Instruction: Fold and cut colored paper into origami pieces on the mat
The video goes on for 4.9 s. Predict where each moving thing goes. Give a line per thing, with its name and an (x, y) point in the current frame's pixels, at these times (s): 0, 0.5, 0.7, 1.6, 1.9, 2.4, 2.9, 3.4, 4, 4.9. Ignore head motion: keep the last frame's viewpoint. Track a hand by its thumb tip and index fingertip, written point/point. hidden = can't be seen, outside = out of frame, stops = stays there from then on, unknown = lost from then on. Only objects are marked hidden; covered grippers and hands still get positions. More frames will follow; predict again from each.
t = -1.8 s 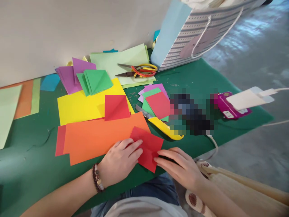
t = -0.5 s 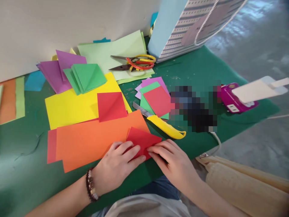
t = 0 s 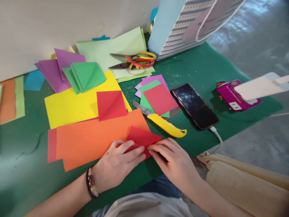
left hand: (136, 162)/(147, 154) (137, 161)/(146, 156) (136, 161)/(146, 155) (136, 161)/(145, 153) (136, 160)/(145, 154) (140, 159)/(145, 148) (133, 159)/(145, 149) (134, 157)/(144, 149) (142, 161)/(146, 157) (139, 161)/(144, 153)
right hand: (152, 151)/(148, 150) (151, 158)/(149, 159) (149, 158)/(148, 160) (148, 161)/(145, 163) (147, 160)/(145, 163) (147, 159)/(146, 164) (144, 159)/(145, 164) (154, 158)/(152, 155) (151, 160)/(150, 160) (167, 150)/(168, 159)

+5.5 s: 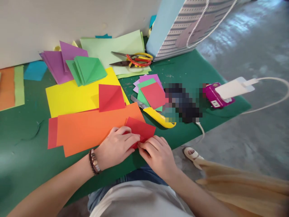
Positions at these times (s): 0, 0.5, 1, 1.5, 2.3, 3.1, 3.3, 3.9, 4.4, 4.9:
left hand: (133, 148)/(140, 139) (129, 149)/(140, 140) (134, 151)/(142, 145) (131, 152)/(137, 147) (136, 163)/(143, 149) (135, 162)/(142, 149) (134, 163)/(141, 150) (135, 162)/(141, 150) (134, 163)/(140, 150) (134, 158)/(142, 149)
right hand: (140, 145)/(140, 150) (142, 145)/(142, 151) (163, 133)/(153, 129) (154, 149)/(147, 149) (145, 140)/(144, 141) (145, 137)/(144, 139) stops

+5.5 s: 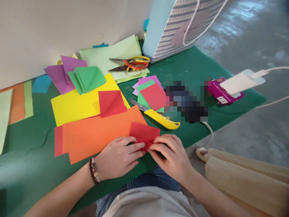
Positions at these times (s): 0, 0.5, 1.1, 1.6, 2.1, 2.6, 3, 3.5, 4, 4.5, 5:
left hand: (139, 162)/(145, 153) (135, 159)/(144, 146) (136, 162)/(144, 158) (139, 161)/(143, 158) (139, 162)/(144, 157) (139, 163)/(144, 157) (138, 162)/(145, 157) (138, 163)/(146, 155) (135, 162)/(146, 148) (137, 161)/(136, 157) (132, 156)/(136, 153)
right hand: (151, 147)/(150, 148) (144, 152)/(146, 159) (149, 150)/(150, 157) (151, 148)/(152, 156) (152, 146)/(153, 154) (155, 144)/(158, 153) (159, 144)/(159, 152) (157, 146)/(156, 154) (157, 145)/(157, 152) (165, 139)/(158, 136) (156, 154)/(146, 154)

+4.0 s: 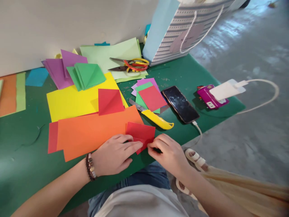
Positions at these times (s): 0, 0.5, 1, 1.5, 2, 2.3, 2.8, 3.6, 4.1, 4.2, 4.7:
left hand: (131, 159)/(143, 146) (133, 159)/(133, 155) (129, 154)/(133, 151) (129, 154)/(132, 150) (129, 161)/(131, 151) (130, 165)/(137, 150) (129, 164)/(135, 150) (132, 160)/(136, 149) (127, 159)/(133, 146) stops
right hand: (153, 143)/(153, 150) (161, 138)/(154, 135) (152, 152)/(143, 152) (150, 154)/(142, 154) (142, 141)/(140, 142) (141, 140)/(139, 142) (141, 139)/(138, 141) (141, 142)/(139, 142) (137, 148)/(137, 150) (136, 149)/(136, 151) (140, 150)/(140, 154)

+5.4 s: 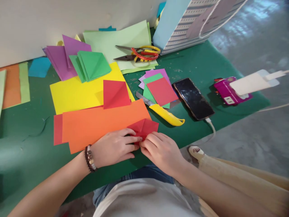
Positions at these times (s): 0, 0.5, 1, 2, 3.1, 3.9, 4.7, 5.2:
red origami paper: (142, 131) (141, 132) (142, 131) (142, 131) (142, 138) (140, 134) stops
left hand: (136, 156)/(138, 150) (136, 156)/(139, 149) (134, 158)/(142, 141) (136, 158)/(139, 148) (137, 160)/(139, 149) (136, 165)/(146, 150) (137, 164)/(147, 149) (138, 165)/(144, 148)
right hand: (143, 142)/(145, 149) (159, 135)/(158, 143) (154, 139)/(152, 143) (156, 137)/(156, 144) (154, 149)/(150, 146) (149, 135)/(150, 138) (149, 137)/(152, 141) (149, 136)/(153, 139)

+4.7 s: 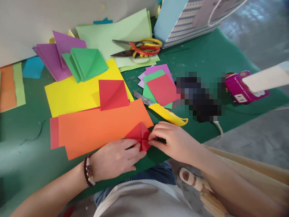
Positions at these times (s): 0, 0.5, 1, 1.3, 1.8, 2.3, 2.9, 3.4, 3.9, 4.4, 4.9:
left hand: (137, 169)/(147, 154) (137, 169)/(143, 152) (137, 169)/(144, 151) (137, 168)/(144, 150) (134, 167)/(140, 151) (133, 168)/(142, 149) (137, 171)/(141, 154) (138, 171)/(143, 154) (137, 172)/(143, 154) (138, 170)/(142, 154) (136, 153)/(135, 150)
right hand: (150, 140)/(152, 145) (150, 139)/(153, 143) (150, 138)/(154, 142) (151, 142)/(150, 143) (146, 149)/(146, 152) (149, 160)/(146, 161) (147, 149)/(147, 153) (157, 141)/(157, 147) (160, 139)/(160, 145) (161, 137)/(159, 139) (154, 145)/(147, 145)

